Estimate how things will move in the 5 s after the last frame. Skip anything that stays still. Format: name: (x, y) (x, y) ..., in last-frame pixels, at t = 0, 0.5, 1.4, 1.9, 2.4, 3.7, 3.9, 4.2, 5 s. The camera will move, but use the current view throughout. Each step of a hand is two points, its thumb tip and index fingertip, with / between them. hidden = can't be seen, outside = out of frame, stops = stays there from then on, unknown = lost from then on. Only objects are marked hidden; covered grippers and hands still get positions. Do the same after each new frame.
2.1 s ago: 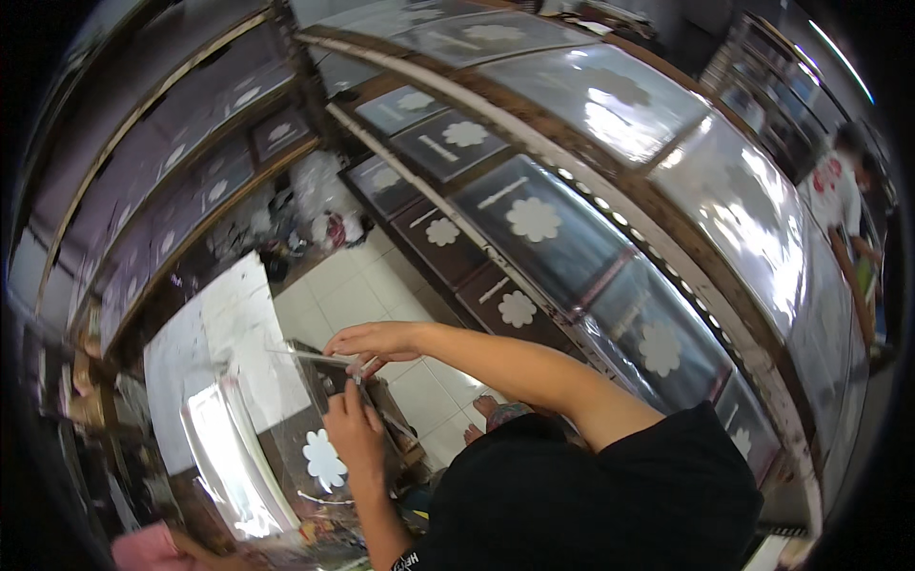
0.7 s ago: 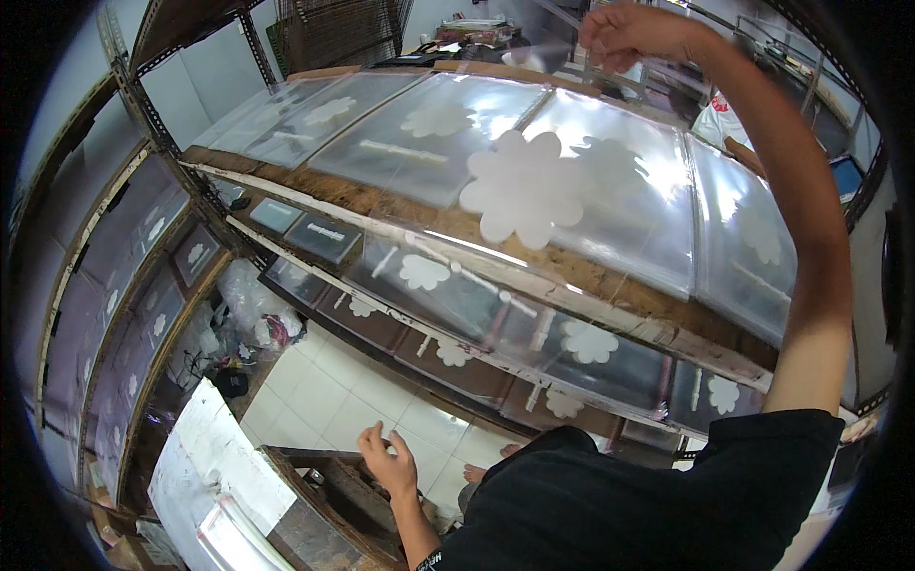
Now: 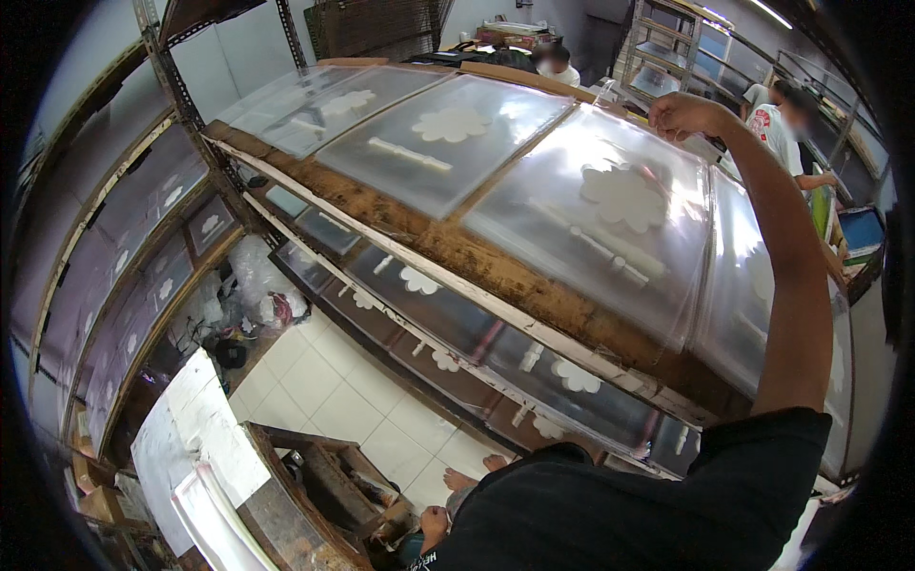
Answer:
clear plastic bag with white flower print: hidden hidden hidden hidden outside (310, 496) (330, 492) (392, 473) (790, 339)
left hand: (442, 507)/(440, 509) (444, 495)/(443, 496) (443, 503)/(440, 505) (401, 477)/(394, 473) (310, 506)/(293, 506) (340, 458)/(323, 430) (357, 454)/(336, 425) (463, 543)/(400, 517) (497, 499)/(491, 496)
right hand: (660, 129)/(656, 127) (645, 128)/(636, 122) (642, 134)/(636, 123) (459, 55)/(440, 45) (214, 502)/(194, 507) (289, 447)/(287, 443) (305, 433)/(297, 435) (323, 415)/(303, 408) (791, 221)/(779, 218)

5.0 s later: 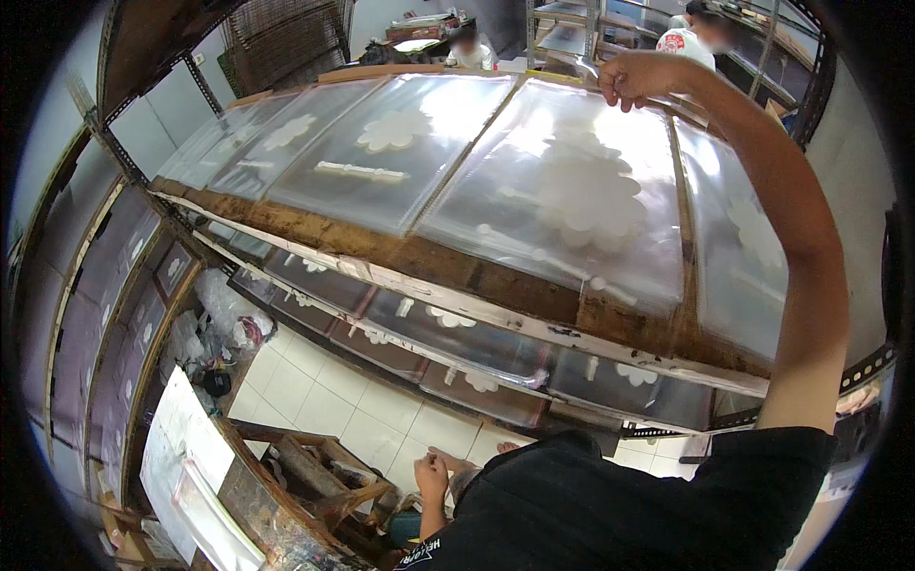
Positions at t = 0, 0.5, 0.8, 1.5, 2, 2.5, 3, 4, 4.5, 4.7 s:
clear plastic bag with white flower print: (579, 193) (570, 169) (570, 168) (563, 172) (386, 146) stops
clear plastic bag with white flower print: hidden hidden hidden hidden hidden hidden (253, 561) (263, 513) (253, 447) (253, 411)
left hand: (438, 457)/(434, 456) (447, 497)/(446, 500) (447, 484)/(447, 485) (441, 491)/(443, 493) (430, 482)/(431, 483) (311, 472)/(305, 470) (236, 500)/(207, 502) (232, 457)/(218, 455) (260, 426)/(231, 409) (282, 441)/(240, 420)
right hand: (626, 94)/(613, 99) (596, 86)/(585, 89) (595, 88)/(586, 93) (575, 95)/(571, 99) (553, 44)/(553, 42) (344, 25)/(341, 22) (150, 429)/(146, 431) (238, 418)/(238, 416) (225, 411)/(225, 414) (224, 386)/(217, 384)

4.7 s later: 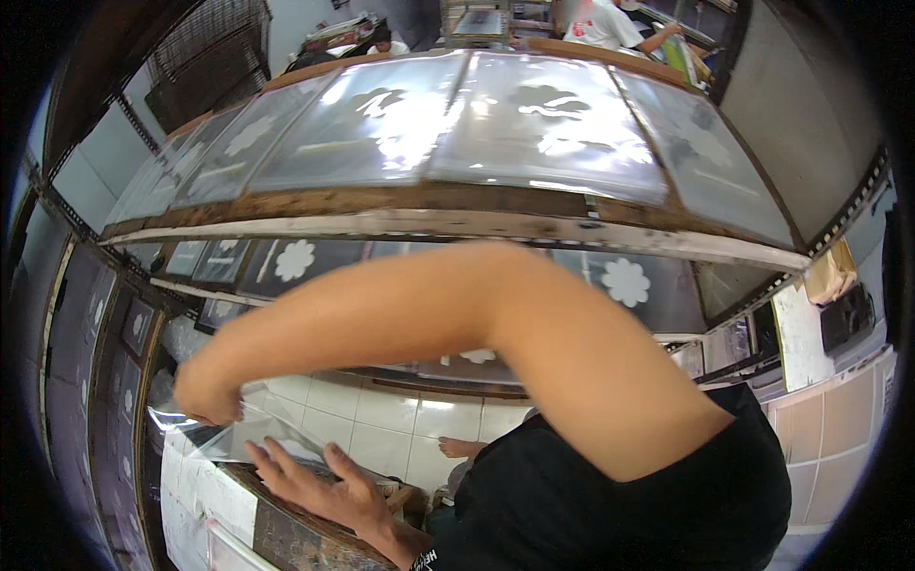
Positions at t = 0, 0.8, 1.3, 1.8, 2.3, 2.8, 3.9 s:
clear plastic bag with white flower print: (265, 443) (658, 223) (666, 171) (661, 153) (665, 152) (553, 117) hidden
left hand: (320, 447)/(266, 439) (517, 412)/(502, 396) (513, 414)/(503, 403) (506, 440)/(496, 436) (504, 430)/(495, 426) (462, 441)/(450, 437) (306, 542)/(285, 560)
right hand: (232, 416)/(224, 418) (726, 122)/(715, 118) (686, 110)/(675, 106) (663, 90)/(659, 92) (658, 85)/(654, 87) (553, 5)/outside (337, 419)/(340, 420)

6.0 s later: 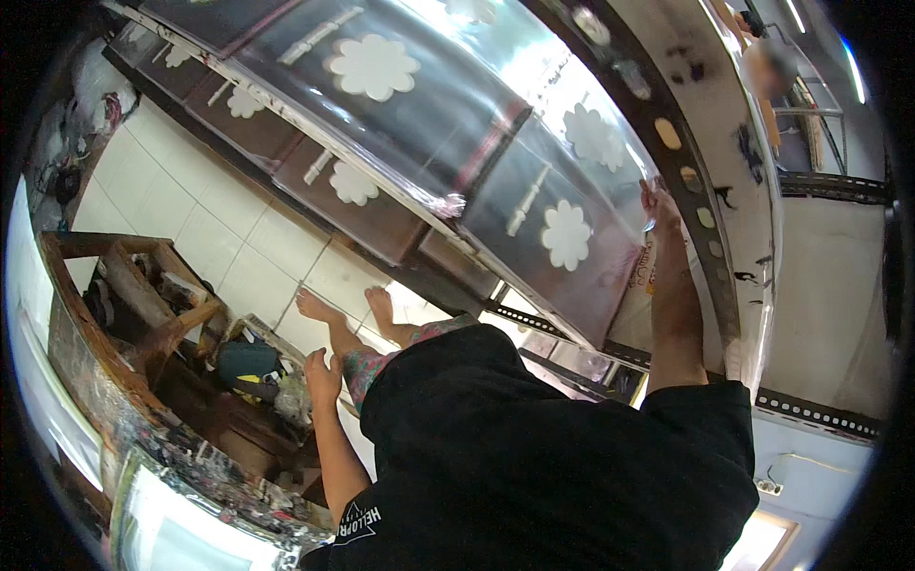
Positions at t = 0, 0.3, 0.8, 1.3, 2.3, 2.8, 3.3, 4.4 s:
clear plastic bag with white flower print: hidden hidden hidden hidden hidden (110, 499) (78, 427) (119, 198)
left hand: (330, 355)/(319, 348) (356, 360)/(347, 355) (349, 375)/(341, 371) (351, 373)/(343, 368) (255, 323)/(244, 315) (112, 328)/(100, 326) (61, 350)/(46, 359) (217, 256)/(211, 208)
right hand: (656, 183)/(659, 172) (655, 201)/(659, 192) (656, 195)/(660, 186) (655, 194)/(658, 187) (467, 57)/(455, 46) (179, 236)/(174, 237) (211, 221)/(208, 218) (195, 155)/(179, 150)

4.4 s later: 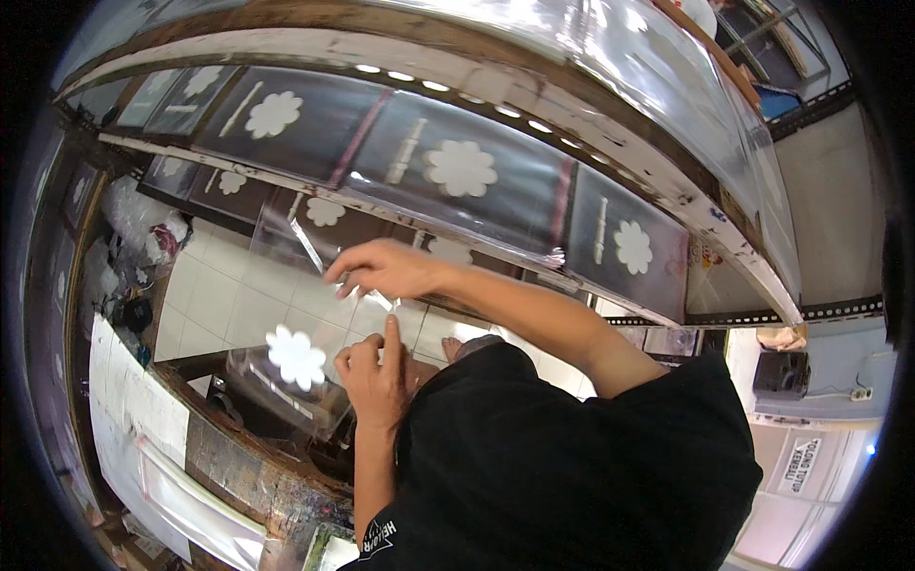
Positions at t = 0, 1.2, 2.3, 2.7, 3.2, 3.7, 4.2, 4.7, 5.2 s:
clear plastic bag with white flower print: (303, 331) (623, 244) (626, 245) (612, 245) stops
left hand: (399, 351)/(392, 318) (426, 397)/(422, 396) (421, 395)/(416, 392) (422, 397)/(418, 396) (408, 379)/(402, 374) (300, 408)/(283, 409) (283, 439)/(260, 441) (285, 439)/(263, 440) (281, 428)/(263, 434)
right hand: (355, 282)/(333, 281) (686, 282)/(683, 267) (629, 292)/(633, 266) (612, 297)/(622, 275) (565, 264)/(564, 246) (358, 329)/(339, 323) (450, 107)/(459, 89) (504, 120)/(505, 109) (385, 93)/(378, 81)

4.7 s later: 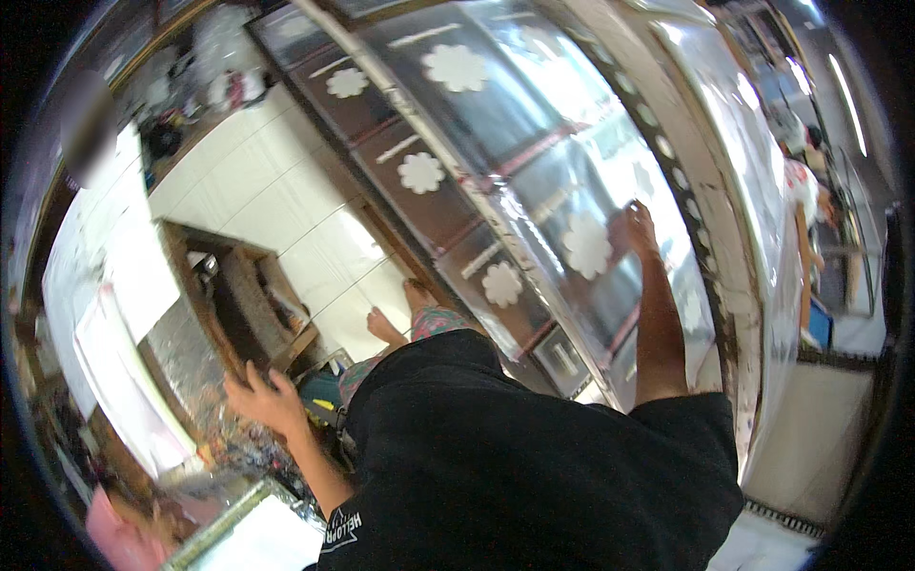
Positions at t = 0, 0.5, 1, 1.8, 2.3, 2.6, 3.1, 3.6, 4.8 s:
clear plastic bag with white flower print: hidden hidden (185, 504) (180, 432) (225, 360) (270, 306) (590, 163) (643, 193) (642, 188)
left hand: (269, 373)/(247, 363) (275, 363)/(252, 358) (272, 362)/(246, 357) (177, 360)/(174, 357) (281, 311)/(273, 282) (372, 298)/(370, 264) (363, 313)/(358, 295) (356, 352)/(353, 343) (357, 354)/(354, 346)
right hand: (626, 213)/(630, 203) (569, 131)/(567, 114) (328, 238)/(311, 226) (364, 278)/(354, 265) (245, 281)/(237, 275) (333, 228)/(310, 223) (672, 210)/(679, 186) (685, 266)/(695, 256) (666, 262)/(665, 250)

